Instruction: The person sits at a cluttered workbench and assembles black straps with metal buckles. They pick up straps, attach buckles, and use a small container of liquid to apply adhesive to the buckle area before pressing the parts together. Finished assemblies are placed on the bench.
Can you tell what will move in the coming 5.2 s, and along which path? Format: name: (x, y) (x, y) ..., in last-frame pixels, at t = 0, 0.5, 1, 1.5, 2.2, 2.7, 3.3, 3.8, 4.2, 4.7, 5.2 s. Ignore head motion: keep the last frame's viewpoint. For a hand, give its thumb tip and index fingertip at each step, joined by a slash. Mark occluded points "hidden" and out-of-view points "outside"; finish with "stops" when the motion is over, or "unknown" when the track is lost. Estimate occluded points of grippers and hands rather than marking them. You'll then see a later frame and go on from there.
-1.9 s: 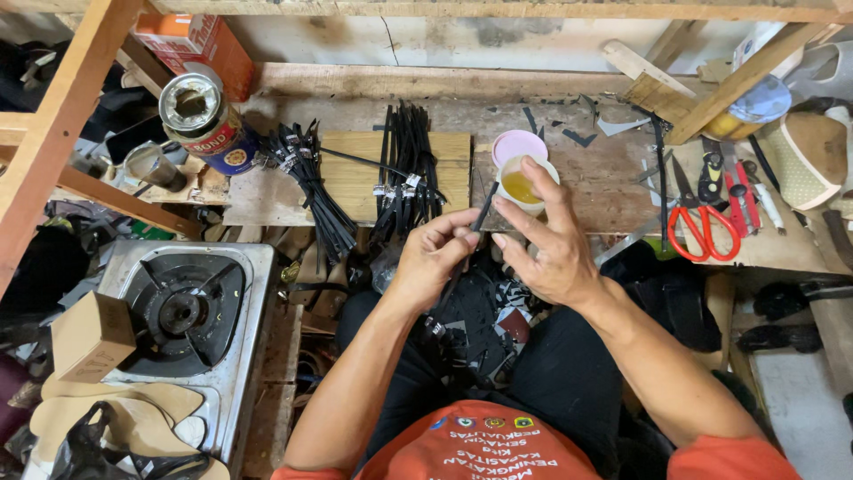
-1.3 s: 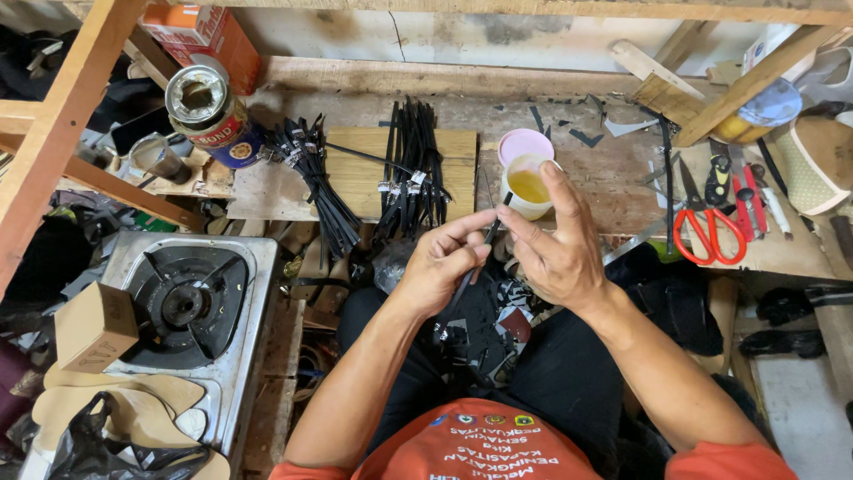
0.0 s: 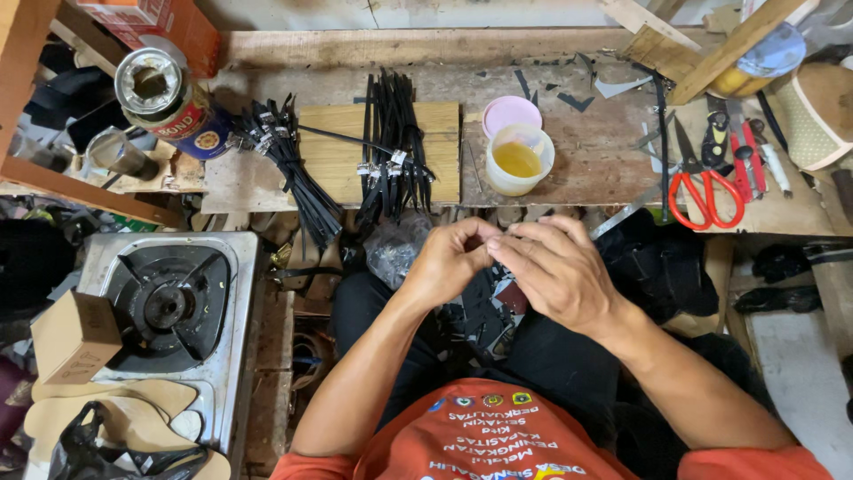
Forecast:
black strap with metal buckle: (496, 247) (549, 272) (708, 91) (662, 124) (660, 128) (658, 140) stops
black strap with metal buckle: (349, 139) (349, 139) (349, 139) (349, 139) (349, 139) (349, 139) (334, 157) (340, 160) (333, 150) (439, 281) (446, 301)
left hand: (494, 253)/(495, 241) (509, 270)/(500, 244) (490, 282)/(485, 266) (471, 290)/(465, 277) (447, 259)/(441, 247) (386, 172)/(378, 160) (398, 144)/(401, 138) (406, 163)/(409, 141) (400, 123)/(398, 104) (447, 225)/(451, 218) (455, 254)/(453, 237)
right hand: (514, 267)/(496, 242) (565, 278)/(543, 250) (735, 140)/(761, 103) (679, 167)/(691, 151) (650, 173)/(674, 175) (627, 205)/(646, 183) (594, 226)/(604, 201) (552, 215)/(555, 186) (547, 213)/(558, 183) (496, 192)/(511, 154) (504, 245)/(494, 221)

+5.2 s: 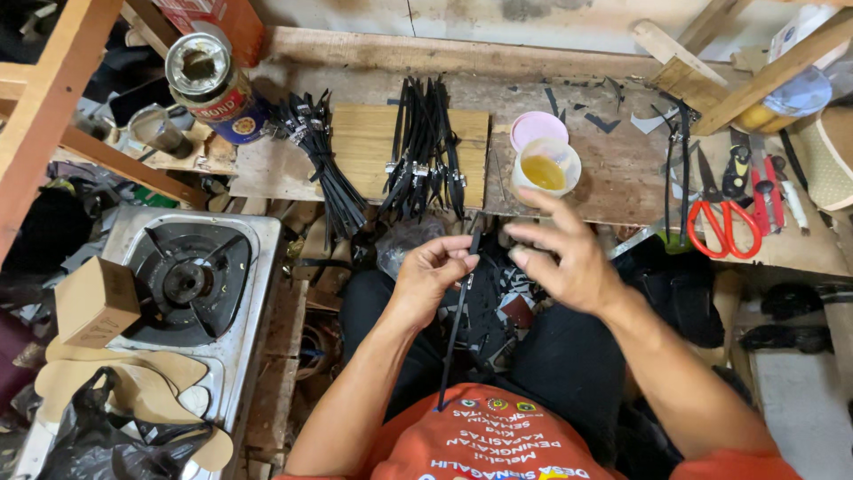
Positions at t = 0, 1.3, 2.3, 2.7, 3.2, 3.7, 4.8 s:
black strap with metal buckle: (461, 307) (465, 327) (468, 330) (479, 279) (510, 260) (464, 254) (458, 251)
left hand: (473, 261)/(471, 244) (480, 280)/(483, 252) (486, 276)/(488, 248) (473, 248)/(466, 224) (498, 319)/(504, 312) (467, 263)/(480, 259) (458, 248)/(470, 250)
right hand: (524, 257)/(517, 232) (532, 229)/(525, 207) (523, 257)/(495, 236) (481, 300)/(497, 237) (510, 253)/(543, 197) (507, 293)/(498, 270) (502, 309)/(484, 310)

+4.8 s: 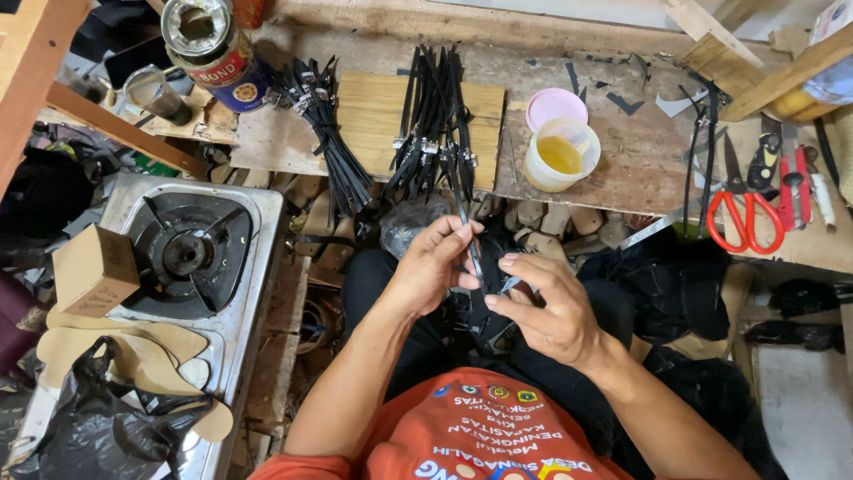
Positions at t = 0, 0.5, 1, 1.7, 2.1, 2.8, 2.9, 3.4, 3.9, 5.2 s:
black strap with metal buckle: (468, 233) (493, 224) (528, 236) (678, 155) (689, 155) (685, 148) stops
black strap with metal buckle: hidden hidden hidden hidden hidden (400, 136) (399, 139) (411, 135) (519, 245) (458, 292)
left hand: (467, 229)/(478, 232) (502, 259)/(504, 261) (527, 284)/(522, 281) (508, 284)/(507, 277) (500, 283)/(499, 275) (395, 146)/(387, 141) (394, 145)/(387, 147) (398, 135)/(402, 150) (501, 250)/(512, 243) (482, 260)/(486, 253)
right hand: (510, 294)/(491, 295) (515, 271)/(522, 239) (533, 272)/(546, 234) (684, 139)/(704, 108) (689, 158)/(710, 129) (634, 221)/(645, 200) (634, 229)/(645, 208) (583, 239)/(589, 211) (534, 238)/(558, 205) (537, 185)/(558, 158)

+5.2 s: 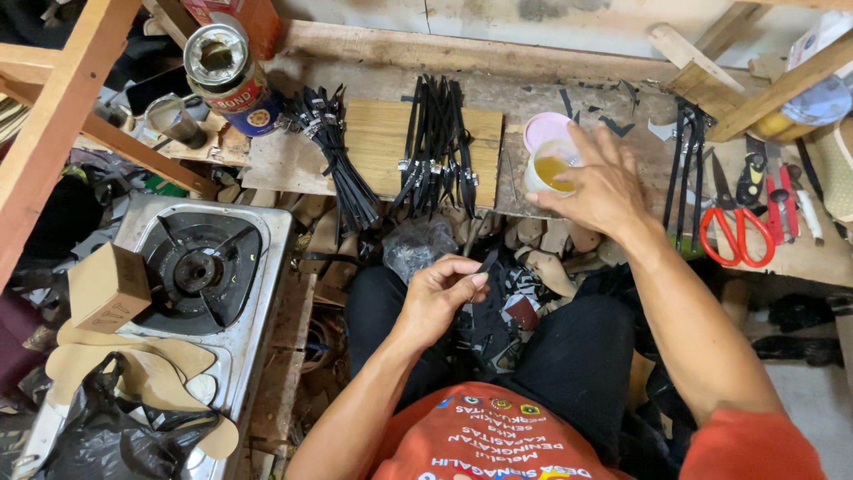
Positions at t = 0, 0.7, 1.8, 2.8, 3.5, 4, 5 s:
black strap with metal buckle: (460, 309) (455, 334) (465, 339) (479, 288) (495, 283) (515, 263) (466, 255)
left hand: (483, 277)/(486, 271) (490, 287)/(493, 264) (500, 307)/(511, 268) (486, 267)/(479, 245) (488, 281)/(485, 259) (501, 338)/(507, 333) (467, 265)/(479, 260)
right hand: (534, 205)/(554, 180) (543, 255)/(541, 239) (540, 273)/(520, 256) (491, 314)/(517, 252) (497, 284)/(525, 225) (525, 249)/(553, 191) (520, 287)/(514, 268)

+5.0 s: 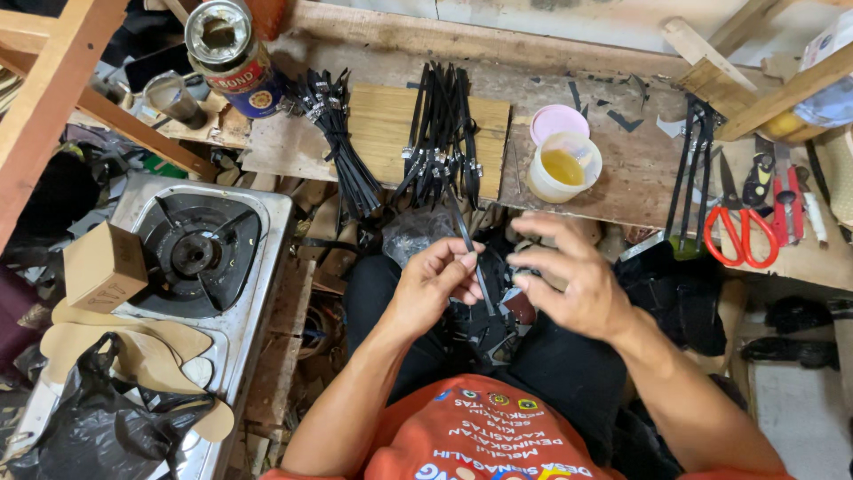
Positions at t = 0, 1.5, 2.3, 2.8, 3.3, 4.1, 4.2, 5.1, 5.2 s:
black strap with metal buckle: (469, 247) (562, 216) (711, 144) (675, 185) (676, 179) stops
left hand: (470, 257)/(482, 253) (510, 302)/(517, 298) (494, 302)/(500, 297) (493, 303)/(500, 298) (495, 304)/(501, 301) (491, 302)/(498, 299) (488, 298)/(495, 294) (430, 171)/(419, 165) (432, 168)/(418, 163)
right hand: (523, 281)/(518, 262) (561, 260)/(579, 219) (697, 149)/(728, 122) (665, 188)/(685, 164) (666, 185)/(687, 161) (664, 194)/(680, 175) (656, 200)/(670, 181) (627, 227)/(637, 205) (624, 228)/(633, 206)

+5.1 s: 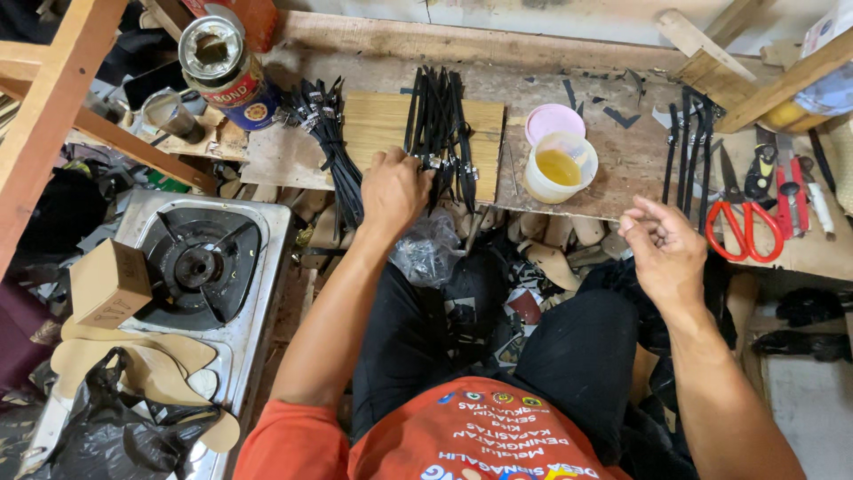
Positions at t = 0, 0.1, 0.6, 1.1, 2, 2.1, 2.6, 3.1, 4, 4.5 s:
black strap with metal buckle: (412, 153) (412, 152) (446, 190) (497, 247) (474, 306) (474, 306) (473, 311) (480, 319) (485, 312) (527, 258)
left hand: (426, 175)/(416, 169) (429, 172)/(415, 167) (445, 196)/(446, 186) (497, 254)/(498, 248) (478, 262)/(478, 246) (481, 263)/(482, 246) (486, 261)/(488, 240) (494, 267)/(499, 241) (491, 270)/(495, 240) (517, 299)/(522, 285)
right hand: (627, 223)/(636, 200) (624, 225)/(633, 202) (593, 236)/(601, 210) (513, 269)/(523, 224) (543, 194)/(563, 178) (550, 192)/(568, 180) (528, 250)/(530, 217) (522, 253)/(507, 234) (526, 264)/(529, 229) (519, 256)/(558, 194)

